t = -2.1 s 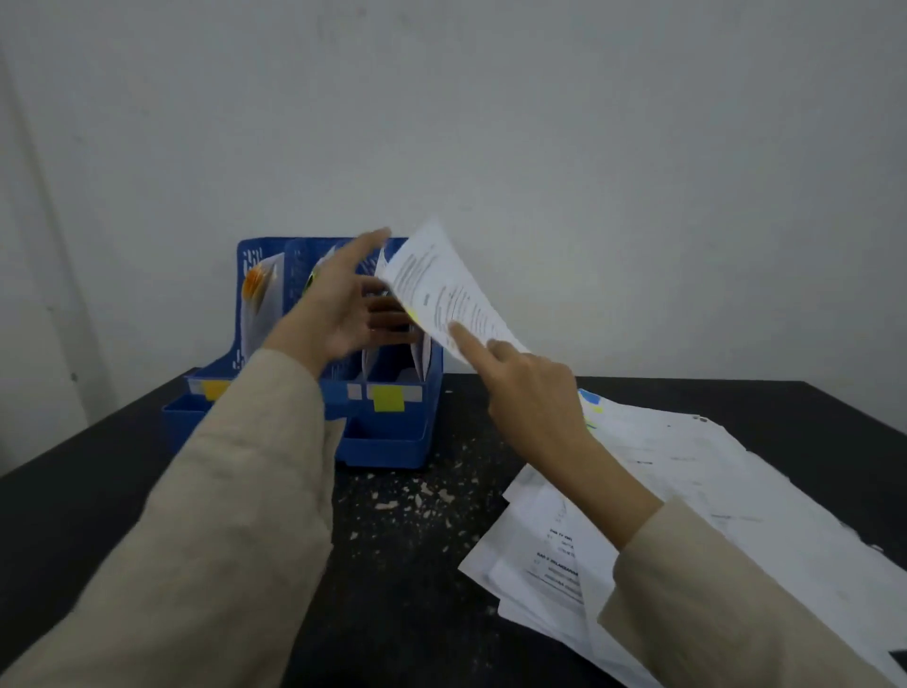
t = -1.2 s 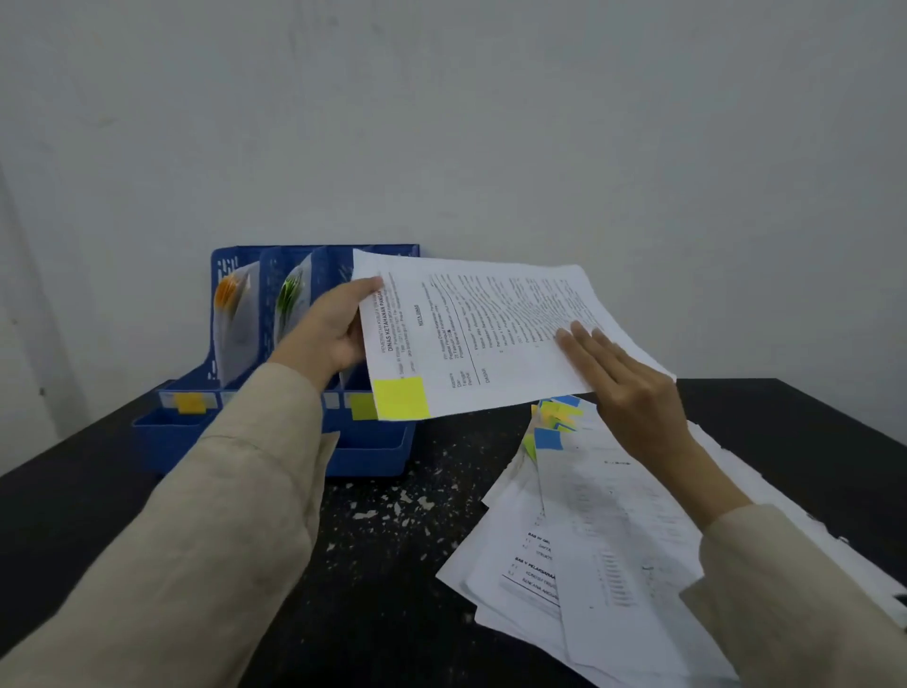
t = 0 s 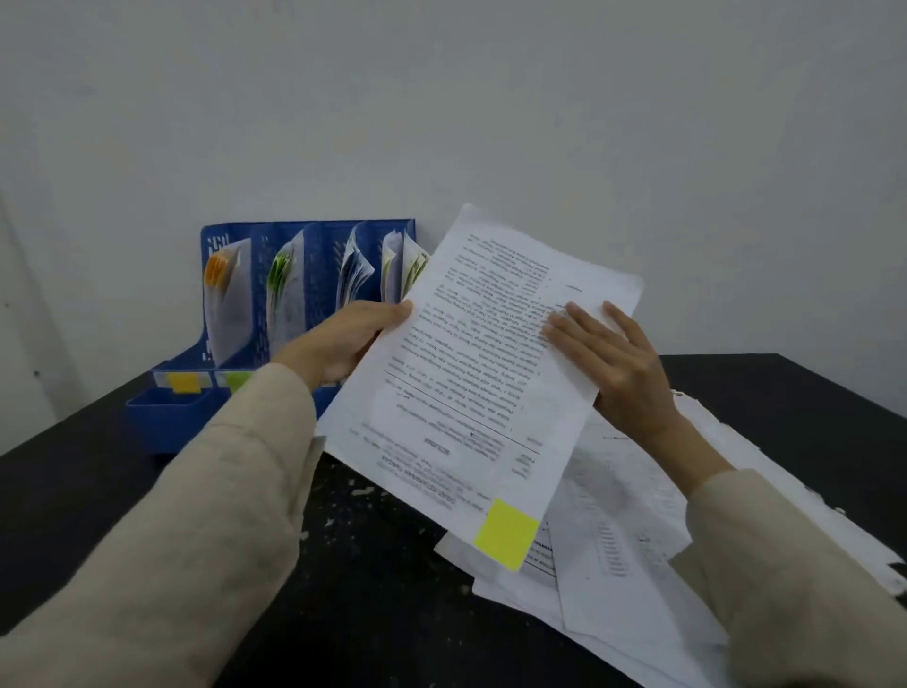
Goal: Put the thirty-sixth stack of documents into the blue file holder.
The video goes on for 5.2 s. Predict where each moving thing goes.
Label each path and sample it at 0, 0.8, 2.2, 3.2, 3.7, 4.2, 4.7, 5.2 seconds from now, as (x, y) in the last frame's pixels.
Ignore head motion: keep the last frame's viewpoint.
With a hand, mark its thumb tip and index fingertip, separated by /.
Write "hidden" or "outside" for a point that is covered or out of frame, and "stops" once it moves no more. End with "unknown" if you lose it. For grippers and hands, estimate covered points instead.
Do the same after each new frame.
text document with yellow sticky note: (479, 380) (390, 380) (371, 260) (382, 251) (396, 281) (401, 283) (399, 301) (406, 252)
left hand: (411, 304)/(428, 324) (364, 258)/(356, 307) (270, 231)/(311, 267) (351, 211)/(376, 244) (388, 285)/(395, 296) (414, 349)/(413, 347) (430, 368)/(411, 362) (390, 310)/(379, 298)
right hand: (564, 346)/(554, 317) (497, 391)/(452, 345) (410, 313)/(394, 253) (387, 319)/(392, 261) (403, 308)/(407, 282) (395, 225)/(430, 186) (407, 253)/(399, 246) (426, 223)/(421, 224)

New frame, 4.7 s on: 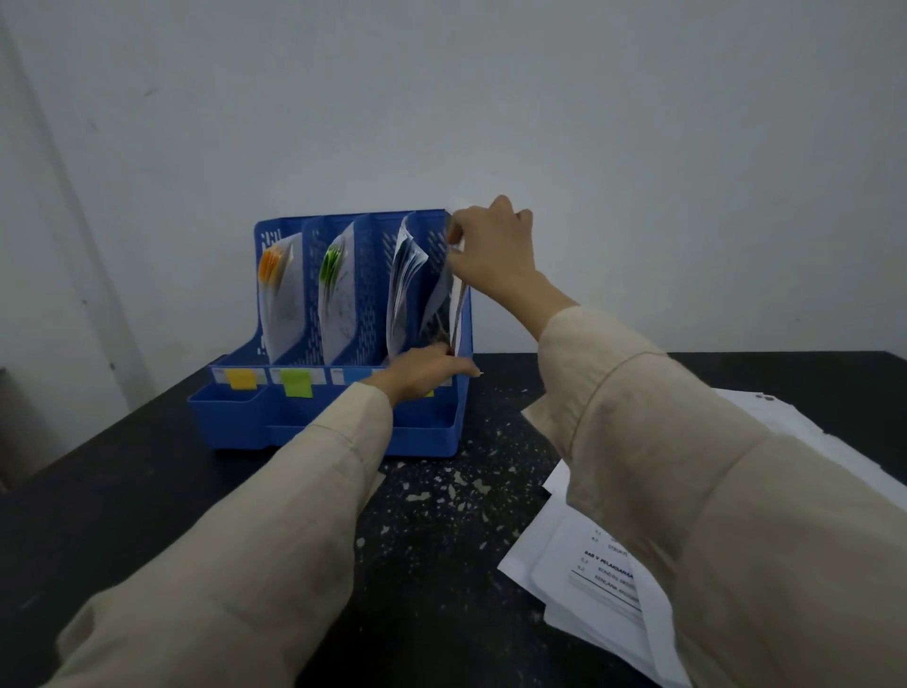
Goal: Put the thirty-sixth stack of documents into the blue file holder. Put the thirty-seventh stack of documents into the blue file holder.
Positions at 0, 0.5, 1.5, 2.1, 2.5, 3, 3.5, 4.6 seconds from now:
text document with yellow sticky note: (455, 295) (463, 243) (459, 310) (460, 284) (449, 284) hidden hidden hidden
table document with blue sticky note: (748, 537) (748, 537) (748, 537) (748, 537) (748, 537) (748, 537) (799, 579) (509, 364)
left hand: (490, 368)/(465, 359) (445, 305)/(431, 293) (477, 356)/(471, 356) (477, 355)/(470, 355) (452, 352)/(443, 322) (586, 479)/(593, 458) (611, 512)/(606, 471) (421, 334)/(413, 288)
right hand: (463, 243)/(454, 236) (485, 209)/(480, 211) (459, 268)/(449, 208) (443, 296)/(464, 274) (485, 311)/(496, 283) (731, 445)/(750, 441) (787, 462)/(811, 468) (613, 301)/(611, 307)

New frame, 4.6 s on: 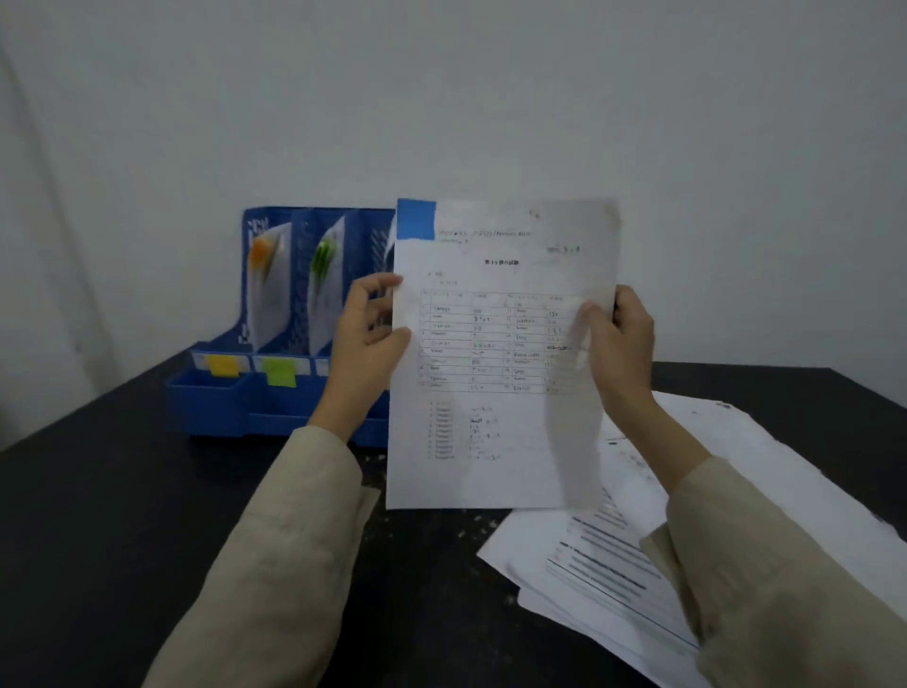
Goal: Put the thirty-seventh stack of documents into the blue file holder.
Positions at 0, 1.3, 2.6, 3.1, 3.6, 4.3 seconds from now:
table document with blue sticky note: (500, 355) (285, 190) (365, 271) (359, 264) (361, 251) (361, 259)
left hand: (408, 329)/(402, 283) (206, 140)/(229, 178) (355, 314)/(358, 309) (361, 317)/(374, 310) (344, 291)/(341, 261) (360, 321)/(358, 291)
right hand: (590, 306)/(587, 312) (363, 306)/(381, 283) (395, 282)/(396, 278) (402, 298)/(397, 289) (396, 315)/(396, 303) (390, 322)/(393, 311)

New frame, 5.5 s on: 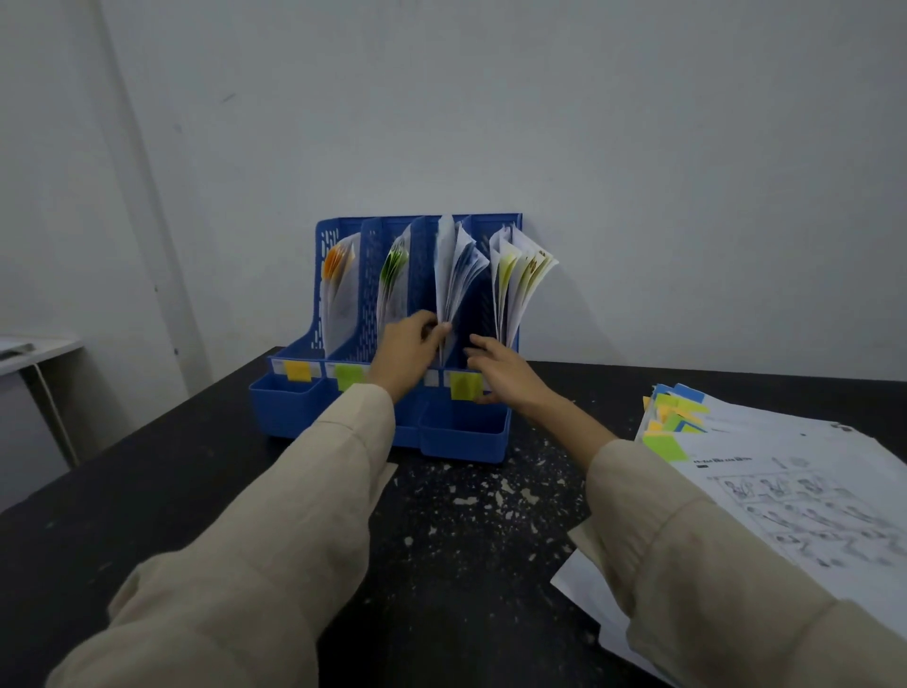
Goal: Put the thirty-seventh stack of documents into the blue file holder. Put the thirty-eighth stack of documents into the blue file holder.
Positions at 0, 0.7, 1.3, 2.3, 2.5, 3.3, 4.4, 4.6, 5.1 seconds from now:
illustrated worksheet with green sticky note: (794, 514) (794, 514) (794, 514) (794, 514) (794, 514) (844, 580) (714, 462) (677, 425) (448, 347)
left hand: (446, 323)/(440, 337) (439, 345)/(443, 336) (435, 371)/(439, 361) (411, 378)/(434, 347) (475, 388)/(502, 364) (705, 528)/(709, 502) (636, 462)/(645, 421) (563, 420)/(578, 379) (360, 352)/(384, 314)
right hand: (470, 360)/(472, 333) (447, 294)/(459, 283) (445, 316)/(455, 341) (463, 329)/(471, 352) (543, 360)/(547, 373) (875, 503)/outside (830, 417)/(819, 423) (793, 390)/(785, 399) (555, 321)/(542, 317)

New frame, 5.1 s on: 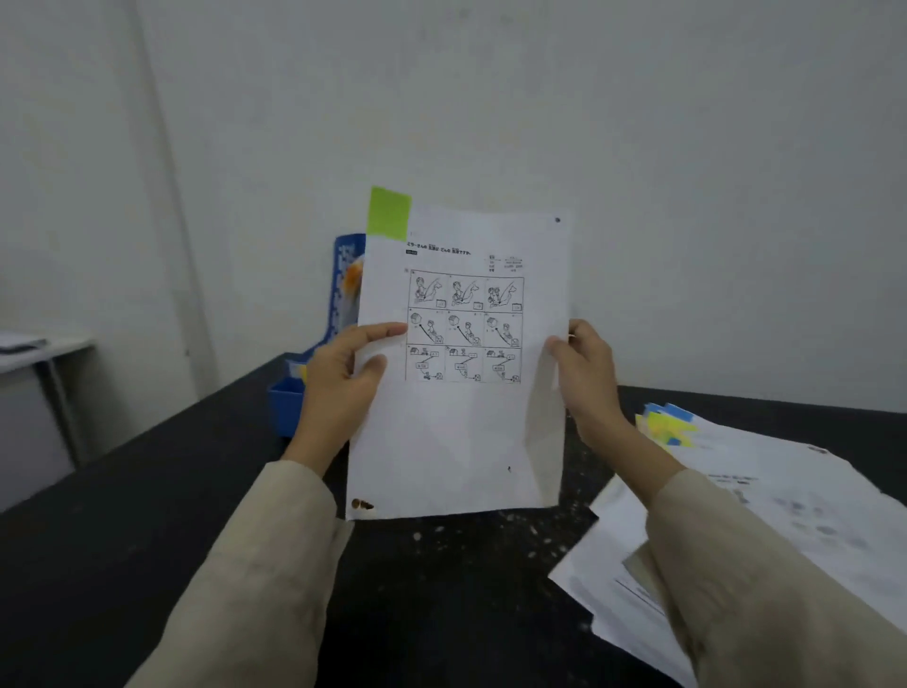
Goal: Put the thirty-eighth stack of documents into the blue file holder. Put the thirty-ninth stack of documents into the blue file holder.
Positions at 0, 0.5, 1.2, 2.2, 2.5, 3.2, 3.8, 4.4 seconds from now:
illustrated worksheet with green sticky note: (462, 357) (305, 326) (327, 220) (404, 288) (402, 299) (406, 298) (402, 302) hidden
left hand: (380, 358)/(404, 325) (216, 323)/(242, 281) (256, 239)/(275, 190) (386, 340)/(402, 311) (383, 361)/(402, 342) (411, 356)/(404, 331) (421, 367)/(408, 338) (601, 488)/(607, 460)
right hand: (556, 338)/(545, 334) (398, 367)/(385, 351) (388, 358)/(390, 331) (407, 347)/(403, 326) (423, 304)/(415, 294) (407, 336)/(404, 301) (420, 352)/(419, 314) (627, 432)/(613, 418)

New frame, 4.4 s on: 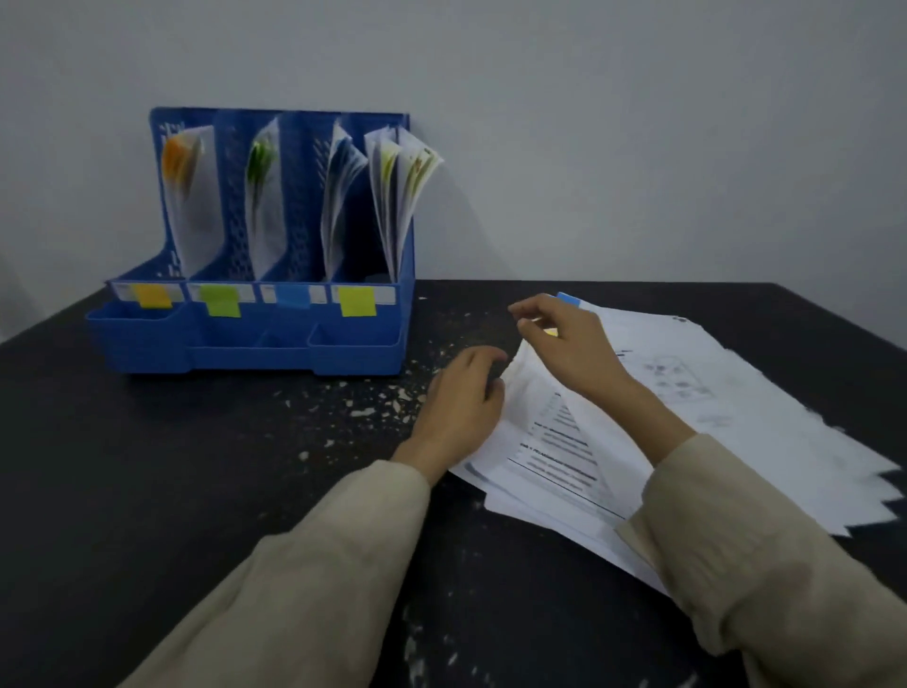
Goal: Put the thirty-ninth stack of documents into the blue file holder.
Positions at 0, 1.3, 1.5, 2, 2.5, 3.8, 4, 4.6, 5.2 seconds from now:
map worksheet with orange sticky note: (673, 404) (657, 390) (626, 349) (473, 262) (216, 186) outside (33, 82) (140, 151) (148, 143)
left hand: (499, 379)/(504, 351) (556, 385)/(560, 362) (530, 349)/(532, 321) (403, 264)/(401, 225) (173, 190)/(168, 145) (40, 184)/outside (112, 205)/(29, 67) (183, 257)/(146, 169) (146, 244)/(165, 245)
right hand: (521, 319)/(508, 308) (743, 320)/(742, 324) (720, 296)/(712, 308) (582, 215)/(577, 225) (383, 159)/(378, 175) (181, 247)/(182, 215) (177, 195)/(167, 160) (180, 123)/(185, 124) (187, 103)/(192, 68)

